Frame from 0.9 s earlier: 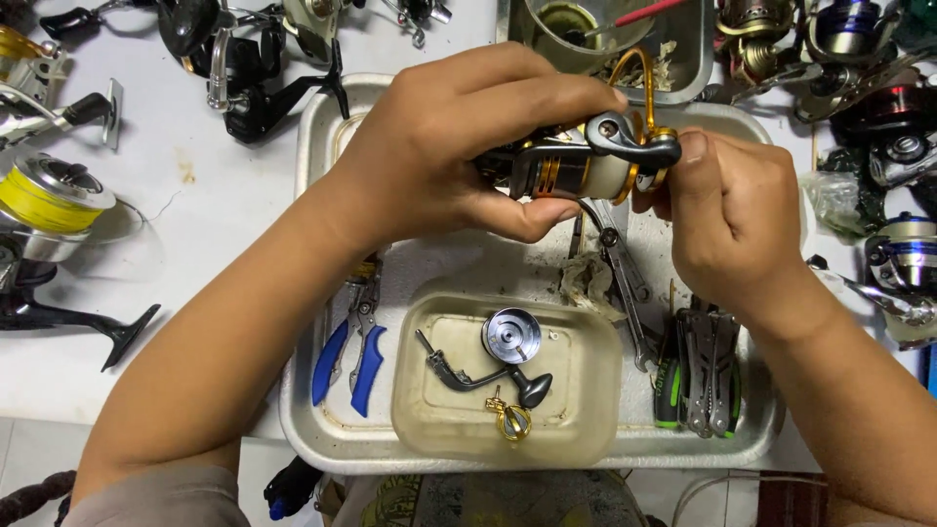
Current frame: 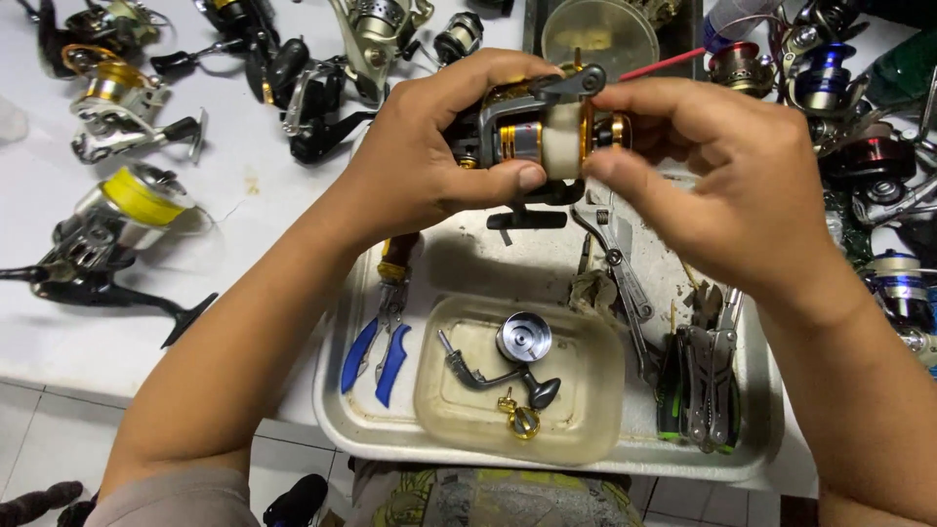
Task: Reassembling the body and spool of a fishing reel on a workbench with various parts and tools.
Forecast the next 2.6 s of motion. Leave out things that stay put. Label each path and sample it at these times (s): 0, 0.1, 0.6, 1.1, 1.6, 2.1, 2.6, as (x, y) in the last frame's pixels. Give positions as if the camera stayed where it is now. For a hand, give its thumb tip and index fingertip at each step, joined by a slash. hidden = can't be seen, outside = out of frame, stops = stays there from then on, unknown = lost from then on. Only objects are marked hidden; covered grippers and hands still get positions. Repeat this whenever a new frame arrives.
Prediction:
black and gold fishing reel: (539, 139) (522, 143) (287, 138) (240, 153) (226, 160) (230, 158) (241, 148)
silver metal spool: (524, 338) (524, 338) (524, 338) (524, 338) (524, 338) (552, 343) (575, 343)
left hand: (544, 175)/(550, 81) (527, 177)/(529, 89) (321, 183)/(270, 97) (282, 167)/(199, 126) (245, 161)/(193, 144) (258, 165)/(198, 147) (263, 154)/(194, 138)
right hand: (589, 164)/(599, 103) (578, 148)/(584, 100) (460, 226)/(455, 132) (554, 367)/(523, 312) (549, 357)/(503, 308) (570, 366)/(536, 317) (581, 378)/(567, 311)

